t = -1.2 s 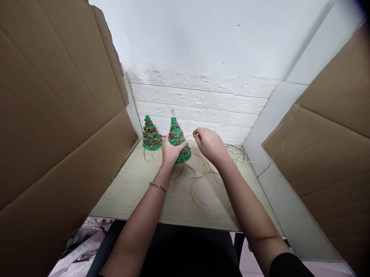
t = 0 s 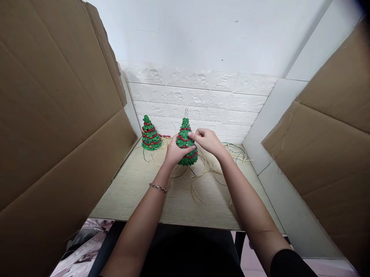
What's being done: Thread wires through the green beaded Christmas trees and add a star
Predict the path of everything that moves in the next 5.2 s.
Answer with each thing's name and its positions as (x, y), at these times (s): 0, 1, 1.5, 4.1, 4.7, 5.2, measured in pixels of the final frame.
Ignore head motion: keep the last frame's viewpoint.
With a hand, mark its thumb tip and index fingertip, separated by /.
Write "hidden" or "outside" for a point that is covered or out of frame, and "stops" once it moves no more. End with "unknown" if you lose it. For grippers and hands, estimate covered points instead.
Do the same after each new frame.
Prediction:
green beaded Christmas tree with silver star: (186, 144) (192, 147) (193, 145) (179, 136) stops
left hand: (195, 147)/(184, 135) (194, 155)/(193, 136) (198, 160)/(196, 139) (188, 143)/(177, 132) unknown
right hand: (188, 133)/(197, 141) (189, 129)/(191, 131) (192, 125)/(192, 129) unknown

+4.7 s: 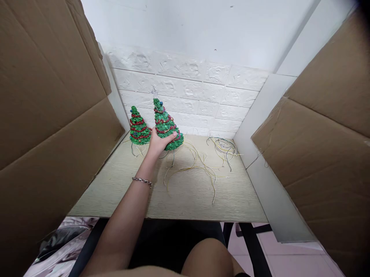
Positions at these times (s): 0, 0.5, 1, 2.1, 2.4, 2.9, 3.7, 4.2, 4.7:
green beaded Christmas tree with silver star: (167, 130) (166, 129) (172, 131) (183, 142) (180, 139) (177, 136) (174, 133) (171, 131) (169, 130)
thin yellow wire: (195, 152) (195, 152) (198, 150) (197, 148) (201, 132) (198, 127) (190, 144) (186, 142) (185, 140)

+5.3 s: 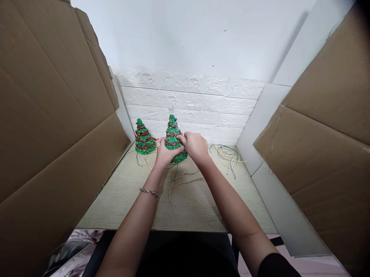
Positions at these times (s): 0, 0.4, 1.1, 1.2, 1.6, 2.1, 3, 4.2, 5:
thin yellow wire: (187, 144) (186, 142) (185, 135) (186, 134) (186, 141) (192, 140) (186, 139) hidden hidden
thin dark green wire: hidden hidden hidden hidden hidden hidden hidden (200, 161) (197, 134)
right hand: (177, 135)/(183, 141) (181, 136)/(181, 138) (186, 134)/(185, 136) (187, 133)/(186, 134) (184, 144)/(182, 140) (194, 141)/(192, 143) (185, 139)/(186, 142) (198, 155)/(197, 157) (189, 130)/(188, 133)

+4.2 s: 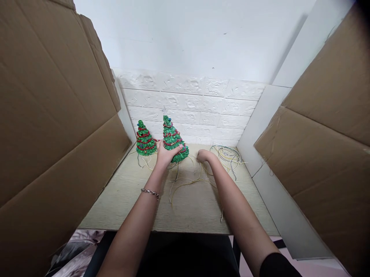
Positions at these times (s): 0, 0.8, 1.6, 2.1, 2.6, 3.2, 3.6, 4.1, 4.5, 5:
thin dark green wire: (201, 162) (198, 135) (196, 138) (191, 141) (191, 142) (192, 146) (196, 145) (200, 144) (189, 142) (195, 137)
left hand: (182, 147)/(171, 140) (179, 147)/(177, 139) (172, 150)/(180, 140) (167, 147)/(177, 142) (168, 146)/(176, 141) (177, 145)/(178, 138) (170, 139)/(170, 137) (173, 141)/(172, 137) (184, 147)/(181, 141) (176, 142)/(175, 139)
right hand: (199, 156)/(198, 158) (190, 132)/(189, 134) (187, 134)/(185, 136) (182, 136)/(180, 137) (182, 138)/(181, 141) (186, 138)/(182, 133) (196, 139)/(193, 143) (199, 137)/(195, 140) (191, 139)/(188, 142) (196, 135)/(197, 140)

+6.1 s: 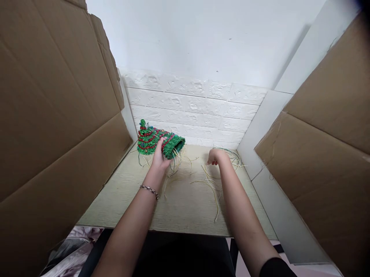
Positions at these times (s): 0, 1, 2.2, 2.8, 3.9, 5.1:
green beaded Christmas tree with silver star: (165, 142) (172, 141) stops
thin pale yellow wire: (208, 164) (208, 132) (201, 159) (202, 164) stops
left hand: (164, 137)/(167, 137) (164, 135)/(174, 135) (175, 140)/(171, 137) (177, 141)/(172, 137) stops
right hand: (208, 166)/(211, 165) (208, 130)/(207, 131) (192, 146)/(187, 142) (191, 151)/(191, 157) (190, 152)/(191, 159) (191, 148)/(191, 154)

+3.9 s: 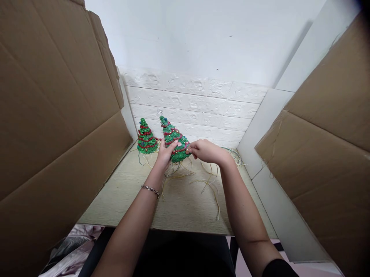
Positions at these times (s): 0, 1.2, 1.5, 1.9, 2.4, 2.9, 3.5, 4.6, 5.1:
thin pale yellow wire: (202, 163) (202, 162) (201, 162) (197, 158) (201, 155) (198, 151) (200, 147) (193, 146) (193, 151)
right hand: (190, 151)/(191, 158) (191, 147)/(192, 153) (188, 148)/(188, 152) (186, 147)/(184, 149) (196, 150)/(198, 155) (189, 143)/(190, 148) (199, 148)/(198, 151) (189, 149)/(189, 152) (190, 150)/(195, 156)

